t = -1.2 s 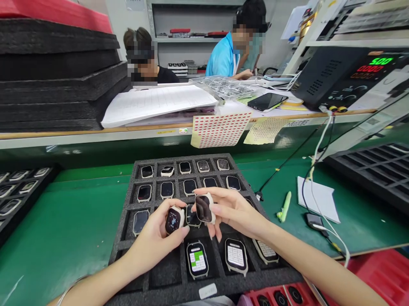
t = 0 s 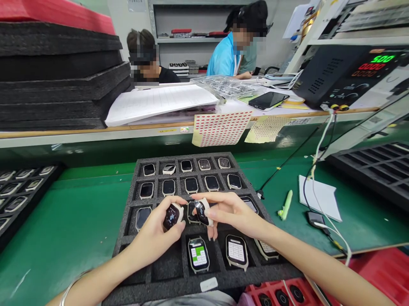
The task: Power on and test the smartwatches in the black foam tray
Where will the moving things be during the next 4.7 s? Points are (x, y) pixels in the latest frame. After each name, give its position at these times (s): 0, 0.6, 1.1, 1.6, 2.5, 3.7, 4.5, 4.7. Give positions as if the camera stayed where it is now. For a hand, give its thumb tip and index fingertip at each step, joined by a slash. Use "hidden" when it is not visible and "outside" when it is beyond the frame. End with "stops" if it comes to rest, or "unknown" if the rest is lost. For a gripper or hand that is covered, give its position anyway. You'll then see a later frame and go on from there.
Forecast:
silver smartwatch: (173, 217) (172, 219) (170, 213) (178, 211) (175, 210) (169, 207) (173, 217) (168, 213)
silver smartwatch: (203, 212) (202, 212) (201, 208) (206, 205) (211, 206) hidden hidden hidden
silver smartwatch: (193, 213) (193, 213) (193, 213) (193, 213) (193, 213) (203, 202) (191, 202) (197, 201)
left hand: (181, 223)/(186, 206) (180, 222)/(185, 206) (181, 215)/(181, 200) (180, 214)/(184, 194) (181, 213)/(182, 194) (181, 212)/(180, 196) (184, 222)/(183, 205) (181, 218)/(180, 201)
right hand: (205, 212)/(190, 196) (204, 213)/(190, 197) (205, 209)/(191, 192) (207, 205)/(195, 186) (213, 219)/(201, 192) (188, 197)/(193, 188) (191, 204)/(184, 184) (200, 201)/(188, 176)

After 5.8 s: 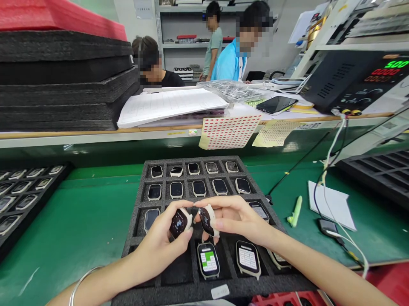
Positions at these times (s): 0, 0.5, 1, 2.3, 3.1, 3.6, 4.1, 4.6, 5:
silver smartwatch: (180, 223) (179, 221) (178, 219) (179, 207) (175, 212) (176, 218) (176, 225) (173, 221) (175, 221)
silver smartwatch: (208, 220) (208, 219) (207, 219) (209, 205) (204, 208) (206, 218) (206, 222) stops
left hand: (190, 228)/(193, 205) (189, 226)/(193, 203) (188, 224)/(192, 202) (178, 206)/(182, 192) (189, 216)/(184, 199) (188, 222)/(188, 207) (185, 229)/(188, 213) stops
right hand: (212, 224)/(195, 204) (211, 222)/(196, 204) (210, 222)/(195, 204) (209, 203)/(199, 182) (209, 212)/(196, 189) (210, 227)/(196, 204) (210, 232)/(195, 209) stops

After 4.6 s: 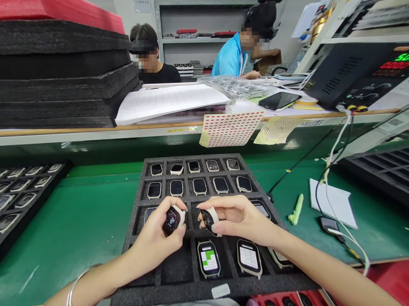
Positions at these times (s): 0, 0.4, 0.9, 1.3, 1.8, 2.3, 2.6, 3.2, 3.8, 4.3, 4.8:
silver smartwatch: (173, 220) (175, 220) (174, 219) (174, 213) (183, 211) (184, 213) (182, 210) (181, 216) (170, 214) (154, 200) (156, 201)
silver smartwatch: (209, 220) (209, 221) (208, 219) (205, 215) (208, 206) (211, 209) (207, 207) (202, 213) (201, 215) stops
left hand: (184, 225)/(185, 209) (184, 226)/(185, 211) (182, 224)/(184, 207) (187, 220)/(184, 196) (180, 209)/(186, 193) (184, 213)/(190, 197) (186, 212)/(188, 194) (189, 213)/(188, 201) (183, 219)/(180, 200) (167, 205)/(163, 183) (170, 206)/(166, 184)
right hand: (213, 229)/(198, 206) (213, 230)/(198, 206) (211, 229)/(197, 205) (209, 219)/(196, 199) (211, 203)/(199, 186) (209, 208)/(198, 190) (207, 224)/(197, 187) (204, 219)/(194, 199) (176, 219)/(181, 224) (182, 195)/(181, 196) (193, 206)/(181, 182)

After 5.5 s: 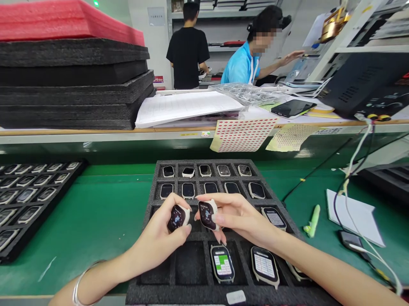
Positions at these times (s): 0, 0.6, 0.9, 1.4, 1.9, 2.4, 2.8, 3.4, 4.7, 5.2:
silver smartwatch: (178, 218) (178, 217) (179, 218) (179, 218) (177, 219) (182, 206) (184, 206) (179, 209) (183, 221) (181, 220)
silver smartwatch: (208, 214) (207, 216) (208, 216) (208, 217) (210, 217) (209, 204) (213, 207) (206, 210) (210, 219) (211, 218)
left hand: (188, 222)/(187, 215) (185, 223)/(187, 215) (188, 223)/(188, 215) (187, 223)/(189, 213) (185, 223)/(188, 212) (186, 211)/(191, 189) (184, 210)/(191, 189) (192, 214)/(190, 200) (192, 227)/(198, 207) (189, 223)/(196, 206)
right hand: (213, 215)/(196, 196) (211, 219)/(194, 198) (211, 219)/(194, 196) (211, 220)/(194, 199) (214, 221)/(197, 201) (214, 203)/(200, 186) (212, 203)/(200, 185) (211, 211)/(198, 192) (213, 227)/(199, 208) (213, 226)/(199, 207)

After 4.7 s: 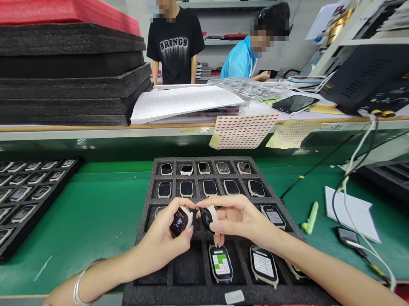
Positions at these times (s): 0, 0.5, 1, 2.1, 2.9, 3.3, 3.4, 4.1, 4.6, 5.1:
silver smartwatch: (181, 221) (179, 220) (179, 220) (181, 204) (178, 209) (181, 216) (180, 217) (181, 224) (181, 222) (183, 219)
silver smartwatch: (208, 219) (209, 218) (209, 217) (210, 200) (208, 205) (207, 216) (206, 213) (208, 220) (208, 222) (212, 219)
left hand: (189, 226)/(196, 206) (187, 223)/(194, 205) (187, 223)/(191, 208) (181, 207)/(188, 188) (192, 214)/(189, 197) (192, 222)/(191, 207) (193, 222)/(192, 207) (188, 228)/(192, 215) (188, 228)/(191, 218) (192, 226)/(192, 212)
right hand: (212, 228)/(197, 207) (211, 226)/(197, 206) (210, 224)/(198, 204) (211, 203)/(200, 182) (213, 210)/(199, 189) (209, 224)/(196, 203) (209, 222)/(196, 200) (210, 228)/(194, 205) (210, 231)/(195, 209) (214, 226)/(198, 202)

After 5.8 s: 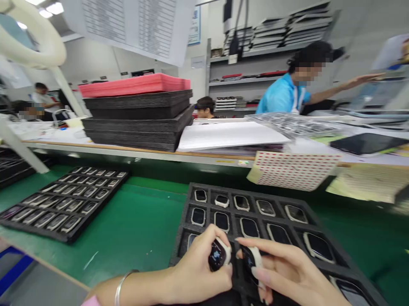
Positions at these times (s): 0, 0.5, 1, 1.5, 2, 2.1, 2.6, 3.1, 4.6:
silver smartwatch: (219, 254) (217, 249) (222, 250) (224, 251) (216, 258) (217, 262) (215, 251) (216, 255) (219, 259)
silver smartwatch: (252, 263) (249, 259) (251, 249) (253, 253) (247, 261) (247, 264) (245, 257) (246, 258) (248, 260)
left hand: (228, 271)/(226, 251) (228, 266)/(227, 241) (221, 247)/(229, 231) (221, 250)/(230, 234) (228, 271)/(229, 252) (227, 274)/(230, 255) (224, 260)/(224, 252) (225, 264)/(227, 255) (229, 268)/(229, 257)
right hand: (249, 262)/(234, 237) (248, 254)/(231, 230) (254, 252)/(237, 223) (252, 251)/(238, 230) (254, 263)/(239, 242) (254, 269)/(238, 245) (251, 265)/(232, 237) (248, 263)/(231, 234) (252, 269)/(231, 239)

